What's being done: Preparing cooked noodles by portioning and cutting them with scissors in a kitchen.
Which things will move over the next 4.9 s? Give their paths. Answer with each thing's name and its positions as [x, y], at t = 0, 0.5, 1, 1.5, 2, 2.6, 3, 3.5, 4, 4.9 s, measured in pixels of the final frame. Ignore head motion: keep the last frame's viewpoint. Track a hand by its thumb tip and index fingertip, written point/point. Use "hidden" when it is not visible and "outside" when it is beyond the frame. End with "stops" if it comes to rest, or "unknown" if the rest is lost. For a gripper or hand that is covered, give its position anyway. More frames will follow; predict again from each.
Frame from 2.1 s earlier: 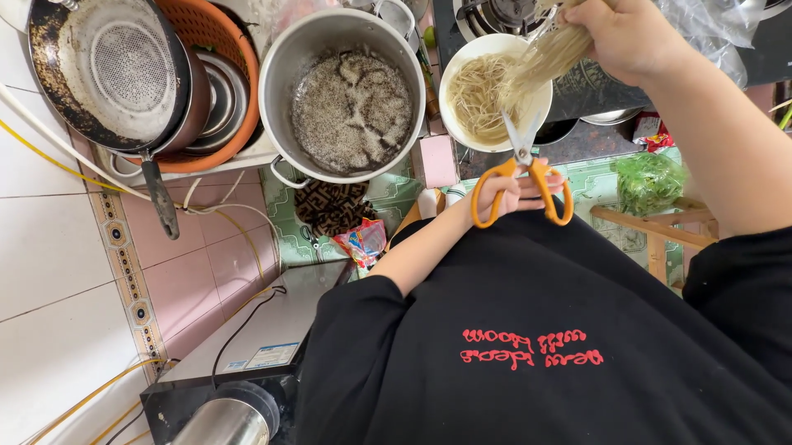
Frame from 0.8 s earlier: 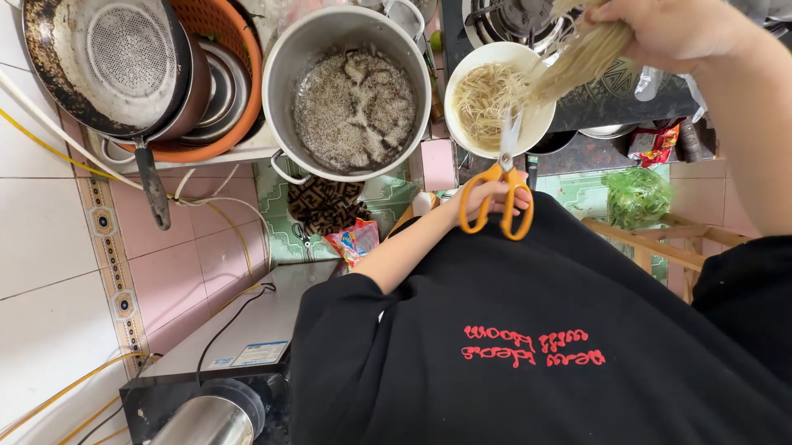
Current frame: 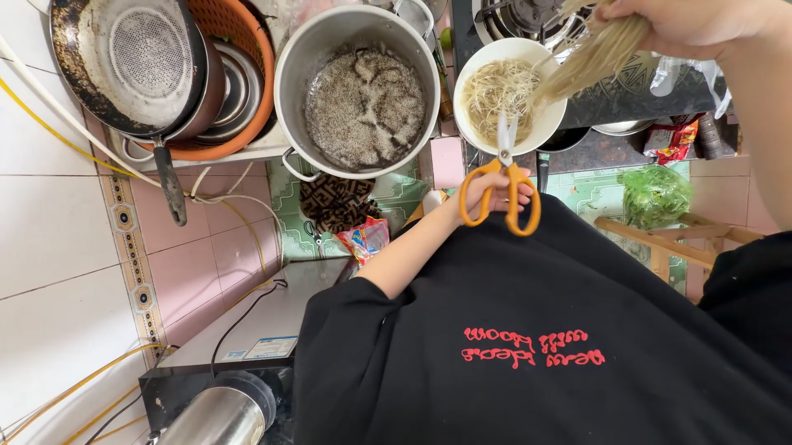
orange-handled kitchen scissors: [504, 167] [525, 135] [506, 158] [487, 162] [425, 172] [400, 123] [392, 139] [413, 142] [397, 114] [405, 129]
bundle of glass noodles: [596, 52] [610, 47] [624, 41] [626, 36] [458, 9] [381, 37] [365, 39] [357, 31] [373, 28] [363, 25]
left hand: [507, 176]/[528, 171] [524, 150]/[542, 142] [502, 178]/[530, 167] [494, 181]/[504, 174] [425, 201]/[439, 160] [408, 141]/[415, 110] [399, 142]/[411, 131] [420, 168]/[422, 128] [408, 147]/[404, 96] [416, 147]/[422, 127]

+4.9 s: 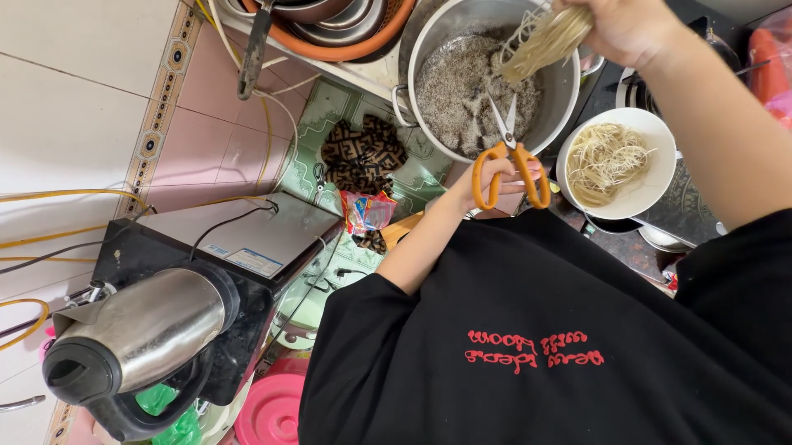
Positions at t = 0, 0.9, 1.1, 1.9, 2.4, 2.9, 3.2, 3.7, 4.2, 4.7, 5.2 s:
orange-handled kitchen scissors: [510, 151] [464, 160] [474, 149] [471, 155] [476, 145] [461, 149] [443, 121] [456, 97] [473, 117] [479, 110] [475, 130]
bundle of glass noodles: [548, 41] [500, 113] [504, 117] [511, 114] [510, 115] [512, 103] [533, 69] [546, 68] [525, 54] [505, 58] [513, 66]
left hand: [510, 172]/[525, 159] [464, 182]/[462, 148] [476, 172]/[478, 156] [479, 172]/[479, 167] [481, 166]/[470, 159] [463, 166]/[458, 157] [444, 123]/[435, 116] [452, 106]/[446, 89] [540, 101]/[528, 32] [517, 72]/[509, 73] [523, 76]/[519, 75]
right hand: [562, 0]/[547, 17] [503, 113]/[498, 108] [505, 115]/[497, 115] [503, 106]/[495, 112] [498, 113]/[493, 116] [505, 103]/[500, 104] [529, 67]/[520, 71] [545, 57]/[535, 60] [515, 69]/[516, 64] [504, 84]/[533, 37] [484, 105]/[512, 46]

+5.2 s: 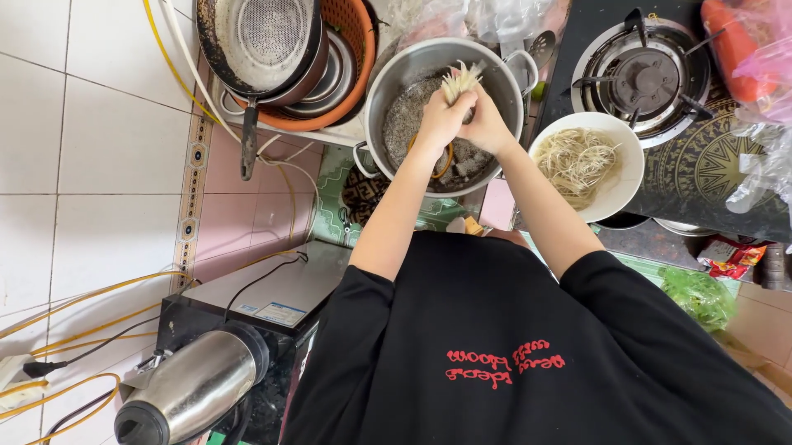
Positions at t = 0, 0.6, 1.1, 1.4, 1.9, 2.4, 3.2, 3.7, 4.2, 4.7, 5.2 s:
orange-handled kitchen scissors: [443, 151] [451, 141] [440, 121] [445, 120] [453, 164] [457, 153] [454, 168] [459, 148] [462, 156] [457, 155] [463, 150]
bundle of glass noodles: [462, 87] [468, 99] [488, 101] [490, 92] [476, 84] [467, 110] [471, 109] [472, 109] [479, 107] [479, 101] [478, 118]
left hand: [473, 94]/[471, 92] [467, 85]/[473, 92] [441, 139]/[430, 111] [448, 136]/[437, 129] [456, 188]/[465, 182] [465, 175]/[465, 168] [464, 182]/[466, 184] [465, 175]/[468, 156] [471, 173]/[476, 173] [463, 180]/[465, 158] [470, 169]/[477, 158]
right hand: [443, 129]/[455, 70] [468, 120]/[470, 121] [485, 115]/[484, 108] [485, 105]/[484, 101] [475, 97]/[479, 94] [478, 127]/[487, 113] [477, 121]/[486, 110] [485, 115]/[487, 101] [491, 98]/[492, 94] [486, 107]/[486, 89] [485, 107]/[484, 102]

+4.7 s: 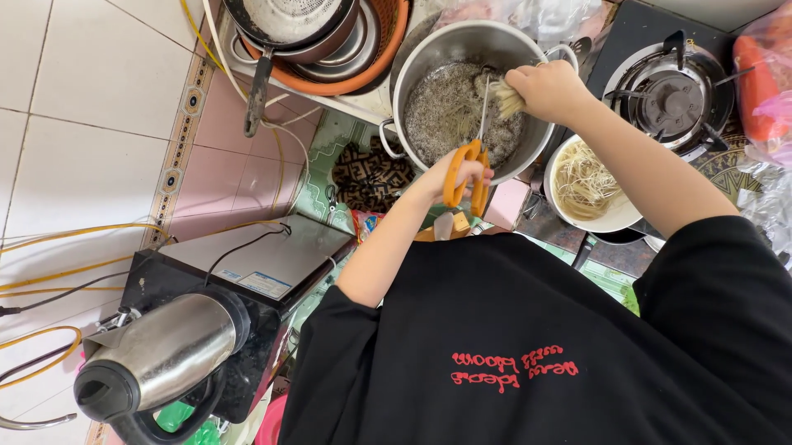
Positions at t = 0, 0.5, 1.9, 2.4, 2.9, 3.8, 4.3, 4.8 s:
orange-handled kitchen scissors: [476, 148] [484, 144] [440, 117] [489, 100] [474, 93] [460, 74] [449, 160] [484, 135]
bundle of glass noodles: [509, 96] [504, 114] [536, 79] [504, 96] [499, 101] [490, 110] [500, 88] [493, 93]
left hand: [479, 174]/[483, 153] [488, 164]/[496, 155] [441, 132]/[429, 123] [521, 113]/[484, 89] [497, 90]/[470, 83] [483, 80]/[467, 68] [461, 164]/[462, 169] [491, 157]/[497, 149]
right hand: [514, 104]/[518, 85] [513, 104]/[514, 99] [523, 75]/[519, 80] [497, 104]/[504, 97] [495, 116]/[500, 113] [484, 123]/[496, 117] [504, 100]/[516, 95] [501, 105]/[514, 93]

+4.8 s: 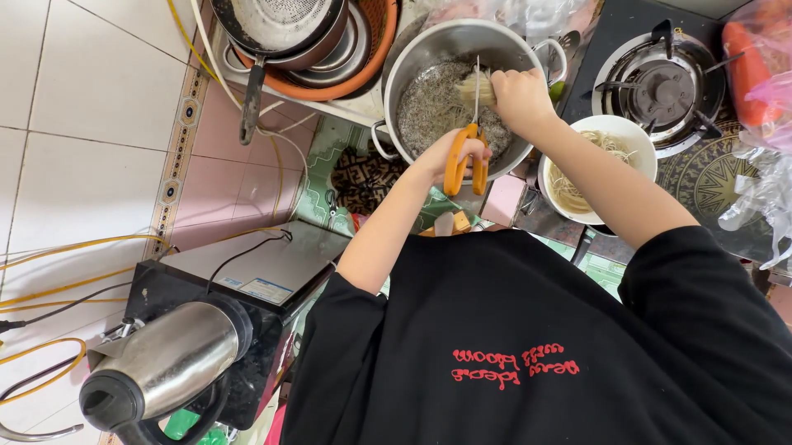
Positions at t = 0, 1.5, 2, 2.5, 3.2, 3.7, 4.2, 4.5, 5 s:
orange-handled kitchen scissors: [473, 132] [470, 129] [471, 141] [474, 132] [462, 143] [474, 81] [470, 77] [476, 76] [455, 68]
bundle of glass noodles: [480, 90] [487, 97] [501, 95] [496, 106] [500, 91] [494, 77] [488, 78] [486, 84] [482, 93]
left hand: [481, 153]/[487, 145] [477, 148]/[484, 148] [483, 154]/[483, 161] [475, 153]/[487, 151] [477, 152]/[478, 157] [510, 95]/[468, 66] [494, 81]/[472, 63] [492, 86]/[476, 67] [475, 69]/[458, 62]
right hand: [488, 102]/[501, 90] [500, 91]/[501, 89] [512, 82]/[512, 79] [504, 91]/[507, 89] [504, 88]/[504, 85] [486, 87]/[490, 88] [478, 99]/[495, 66] [478, 112]/[508, 47] [483, 109]/[492, 109]

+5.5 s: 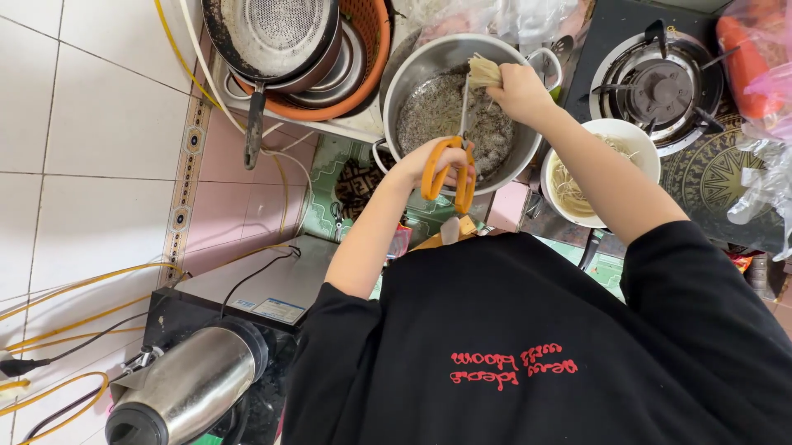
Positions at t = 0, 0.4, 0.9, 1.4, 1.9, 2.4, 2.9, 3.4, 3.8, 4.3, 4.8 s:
orange-handled kitchen scissors: [458, 143] [468, 127] [460, 139] [462, 129] [461, 136] [467, 136] [457, 144] [477, 137] [476, 136] [468, 142] [441, 128]
bundle of glass noodles: [486, 73] [476, 87] [485, 92] [480, 102] [487, 108] [491, 108] [494, 82] [481, 92] [476, 94] [473, 94] [488, 76]
left hand: [463, 155]/[470, 144] [470, 145]/[480, 130] [468, 154]/[470, 155] [465, 148]/[473, 140] [468, 152]/[473, 149] [469, 154]/[480, 141] [470, 151]/[473, 148] [487, 153]/[485, 153] [484, 152]/[490, 143] [479, 155]/[482, 152] [461, 146]/[458, 124]
right hand: [490, 89]/[500, 83] [490, 105]/[499, 93] [502, 87]/[506, 86] [492, 92]/[495, 91] [500, 92]/[503, 92] [501, 95]/[502, 92] [498, 90]/[507, 80] [500, 100]/[502, 94] [500, 100]/[497, 101] [495, 96]/[495, 99] [471, 88]/[481, 80]

